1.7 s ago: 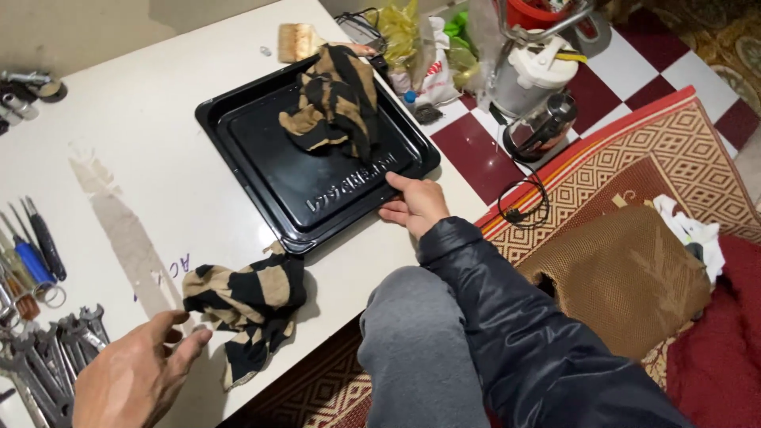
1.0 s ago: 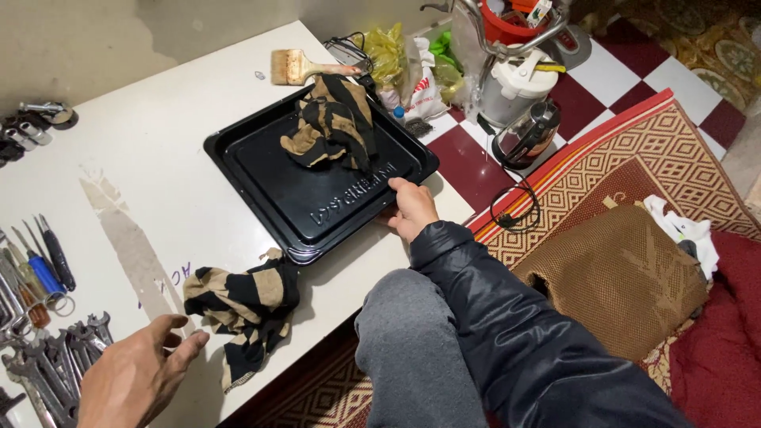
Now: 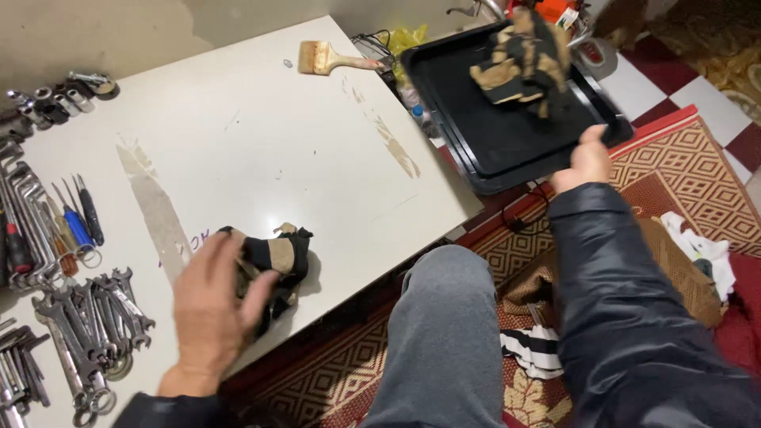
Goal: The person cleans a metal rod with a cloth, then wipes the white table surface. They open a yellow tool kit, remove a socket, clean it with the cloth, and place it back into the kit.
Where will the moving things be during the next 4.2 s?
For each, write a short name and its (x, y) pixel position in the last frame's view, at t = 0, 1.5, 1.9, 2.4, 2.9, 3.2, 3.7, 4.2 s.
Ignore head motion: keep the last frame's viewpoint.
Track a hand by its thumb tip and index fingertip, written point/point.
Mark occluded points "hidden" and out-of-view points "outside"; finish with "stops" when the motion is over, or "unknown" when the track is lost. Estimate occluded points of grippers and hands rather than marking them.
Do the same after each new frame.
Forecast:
black baking tray: (514, 105) (493, 169) (486, 169) (478, 171) (466, 175) (464, 171) (455, 162) (455, 162)
black and tan striped cloth: (526, 65) (489, 156) (480, 158) (474, 155) (465, 160) stops
left hand: (275, 272)/(238, 233) (465, 195)/(456, 195) (500, 173)/(497, 168) (496, 163)/(494, 163) (495, 160)/(494, 162) (494, 159)/(493, 160) (495, 157)/(493, 159) (493, 150)/(493, 155)
right hand: (604, 121)/(581, 121) (534, 187)/(525, 208) (523, 185)/(523, 210) (513, 186)/(510, 204) (495, 212)/(499, 214) (494, 209)/(496, 218) (497, 198)/(510, 198) (503, 171)/(507, 173)

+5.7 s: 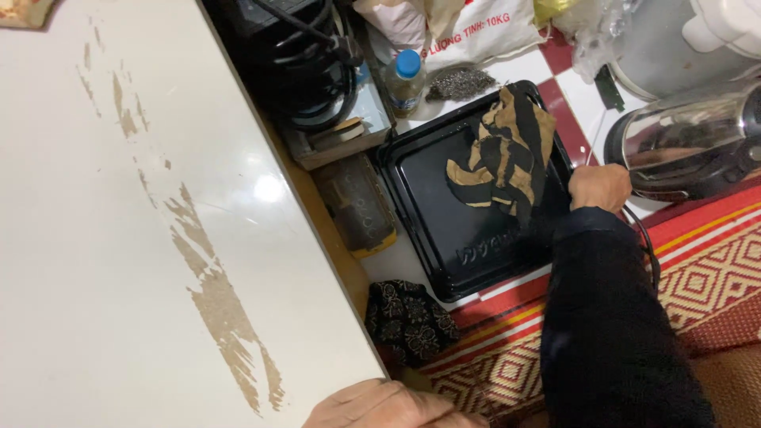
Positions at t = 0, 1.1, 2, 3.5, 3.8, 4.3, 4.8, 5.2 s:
thin metal rod: (593, 143) (587, 112) hidden hidden hidden hidden hidden hidden
left hand: (472, 427)/(483, 427) outside/(492, 419) outside unknown
right hand: (591, 172)/(598, 180) (579, 159)/(581, 148) outside outside outside outside unknown

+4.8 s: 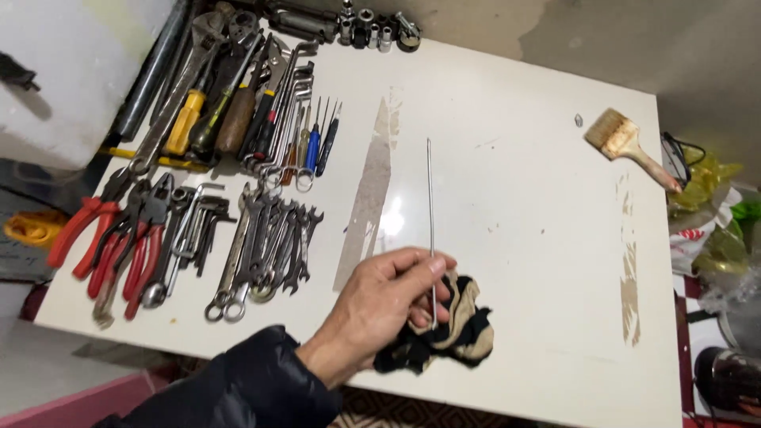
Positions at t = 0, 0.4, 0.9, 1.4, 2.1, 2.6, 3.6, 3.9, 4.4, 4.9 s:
black and tan striped cloth: (449, 327) (449, 327) (450, 312) (517, 285) (633, 229) (540, 283) (555, 262) (525, 278) (499, 307) (491, 306)
thin metal rod: (432, 232) (440, 252) (475, 257) (539, 233) (491, 304) (547, 261) (540, 291) (521, 248) (502, 260) (468, 251)
left hand: (442, 264)/(455, 269) (434, 300)/(450, 280) (460, 321)/(464, 299) (484, 306)/(490, 291) (475, 329)/(486, 333) (506, 310)/(513, 313) (507, 332)/(510, 328) (490, 312)/(491, 304) (487, 256)/(479, 239) (476, 239)/(467, 232)

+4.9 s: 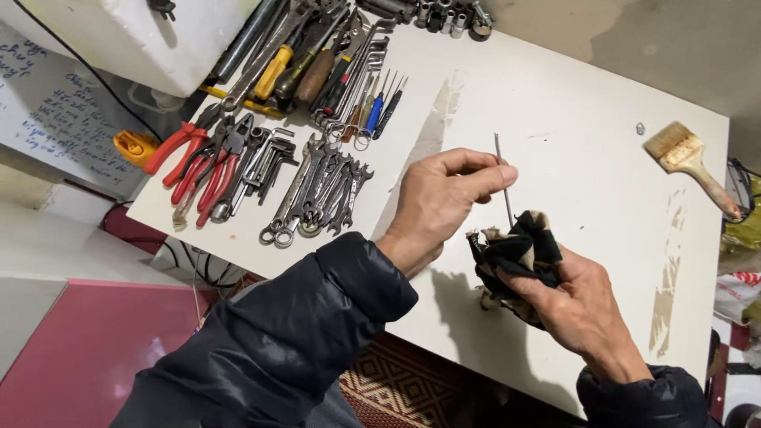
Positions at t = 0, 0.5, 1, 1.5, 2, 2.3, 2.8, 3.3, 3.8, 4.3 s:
black and tan striped cloth: (517, 262) (519, 263) (529, 283) (525, 286) (520, 283) (518, 284) (517, 284) (510, 283) (511, 281) (539, 299)
thin metal rod: (507, 196) (504, 169) (383, 112) hidden hidden hidden hidden hidden hidden hidden
left hand: (517, 176)/(510, 173) (512, 178)/(521, 168) (401, 112)/(390, 103) (359, 69)/(360, 66) (359, 71)/(358, 72) (366, 69)/(368, 73) (365, 72)/(369, 80) (376, 75)/(368, 74) (498, 246)/(498, 235) (548, 283)/(548, 268)
right hand: (510, 277)/(501, 245) (509, 276)/(505, 256) (522, 311)/(531, 280) (521, 318)/(526, 278) (519, 315)/(523, 274) (516, 313)/(521, 275) (512, 312)/(519, 275) (509, 316)/(514, 274) (506, 316)/(515, 282) (524, 338)/(547, 297)

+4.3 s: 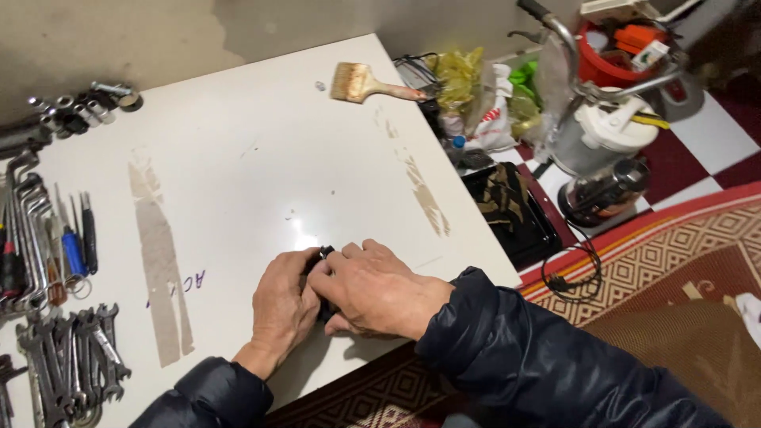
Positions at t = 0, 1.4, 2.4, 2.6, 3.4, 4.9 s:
black and tan striped cloth: (323, 285) (412, 237) (392, 237) (389, 235) (383, 237) (201, 376)
yellow tool kit with clear lid: hidden hidden (436, 211) (434, 209) (441, 221) (352, 215)
left hand: (322, 266)/(321, 252) (381, 261)/(376, 238) (374, 260)/(362, 239) (371, 261)/(359, 238) (366, 261)/(355, 238) (271, 317)/(232, 244)
right hand: (330, 329)/(324, 280) (550, 215)/(544, 214) (443, 225)/(455, 224) (442, 222)/(451, 220) (450, 236)/(456, 245) (394, 214)/(381, 202)

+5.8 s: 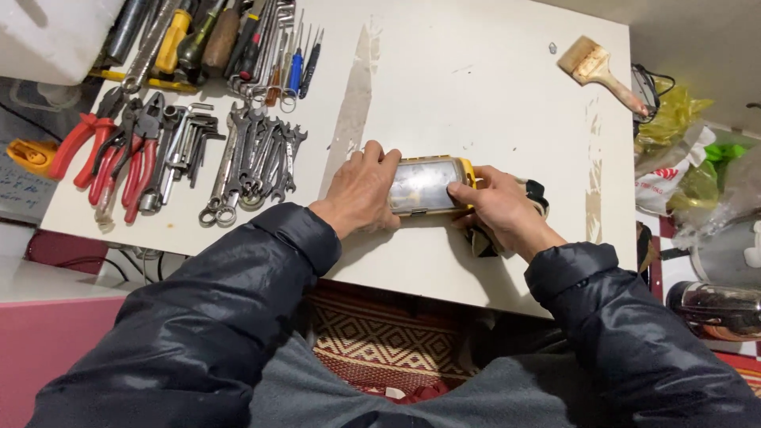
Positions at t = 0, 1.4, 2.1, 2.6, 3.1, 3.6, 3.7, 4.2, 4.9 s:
black and tan striped cloth: (511, 220) (511, 220) (511, 220) (511, 220) (524, 198) (551, 205) (549, 204) (561, 191) (569, 192)
yellow tool kit with clear lid: (428, 187) (417, 189) (428, 177) (456, 173) stops
left hand: (390, 223)/(393, 162) (386, 134)/(369, 140) (389, 129)/(378, 122) (405, 158)/(415, 140) (423, 161)/(422, 157) (419, 157)/(421, 159) (420, 157)/(422, 160) (420, 156)/(417, 158) (402, 157)/(408, 164)
right hand: (449, 185)/(465, 174) (461, 185)/(457, 172) (447, 210)/(465, 158) (479, 203)/(495, 149) (498, 224)/(535, 164) (542, 215)/(547, 206) (538, 215)/(544, 210) (564, 196)/(568, 196) (577, 198)/(580, 195)

